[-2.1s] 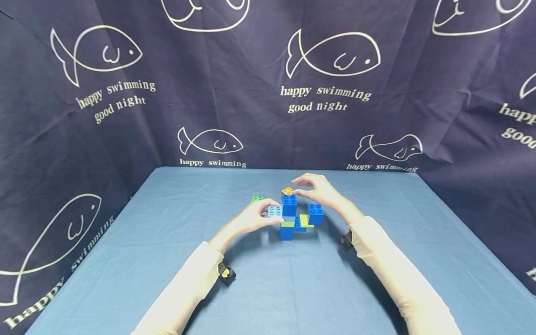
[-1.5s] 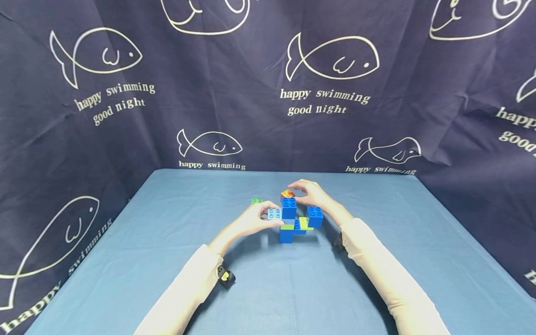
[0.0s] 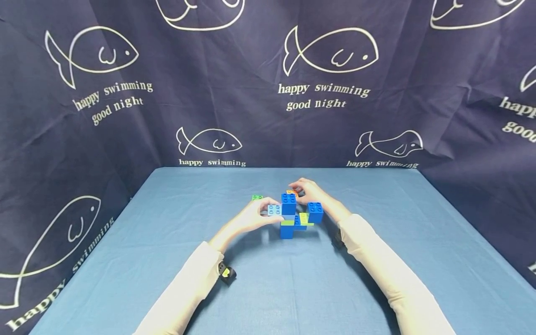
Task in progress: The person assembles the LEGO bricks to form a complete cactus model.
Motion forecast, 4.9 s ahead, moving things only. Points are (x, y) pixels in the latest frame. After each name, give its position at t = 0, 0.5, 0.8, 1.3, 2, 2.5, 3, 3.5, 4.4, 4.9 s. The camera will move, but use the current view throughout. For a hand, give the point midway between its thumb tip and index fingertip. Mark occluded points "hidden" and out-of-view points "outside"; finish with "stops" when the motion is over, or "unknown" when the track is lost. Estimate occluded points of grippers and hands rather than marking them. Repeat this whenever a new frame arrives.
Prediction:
orange-yellow LEGO brick: (291, 193) (294, 195) (295, 196) (298, 195) (302, 189) (302, 186) (301, 183) (296, 182) (291, 190) (290, 191)
right hand: (297, 194) (298, 198) (298, 198) (301, 195) (305, 189) (305, 184) (305, 181) (300, 182) (295, 190) (294, 191)

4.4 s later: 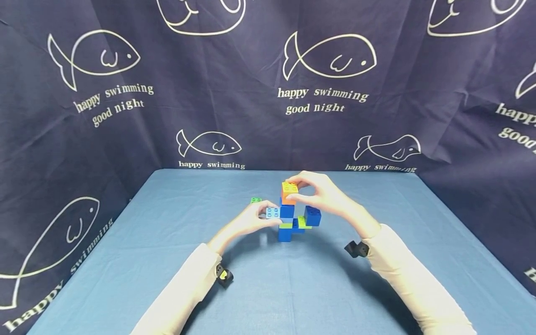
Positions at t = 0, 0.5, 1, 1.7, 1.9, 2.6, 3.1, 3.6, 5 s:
left hand: (285, 217) (286, 217) (285, 218) (285, 217) (285, 217) (285, 218) (284, 217) (285, 217) (276, 203)

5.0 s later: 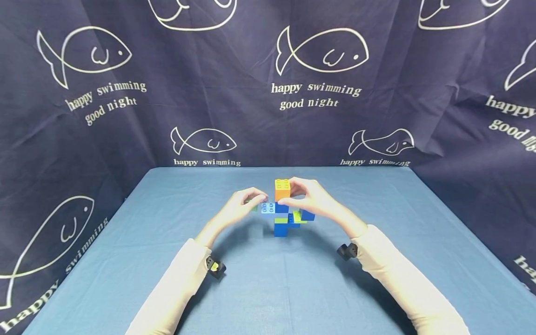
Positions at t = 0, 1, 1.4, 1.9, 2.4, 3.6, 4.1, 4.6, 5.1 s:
green LEGO brick: (253, 207) (253, 207) (253, 202) (252, 202) (252, 204) (261, 200) (259, 195) (258, 193) (261, 198)
left hand: (271, 198) (260, 194) (258, 197) (256, 201) (256, 202) (265, 198) (262, 191) (260, 190) (263, 195)

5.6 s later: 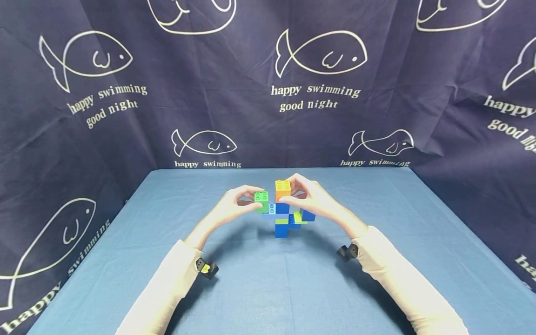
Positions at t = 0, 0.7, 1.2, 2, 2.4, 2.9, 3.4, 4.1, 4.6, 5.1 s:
orange-yellow LEGO brick: (283, 191) (282, 191) (282, 191) (282, 191) (282, 191) (281, 187) (281, 182) (280, 178) stops

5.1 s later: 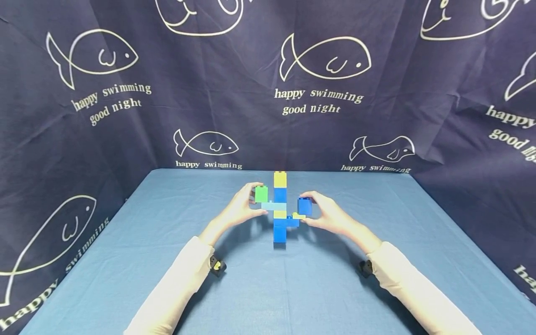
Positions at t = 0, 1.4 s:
orange-yellow LEGO brick: (280, 180) (278, 192)

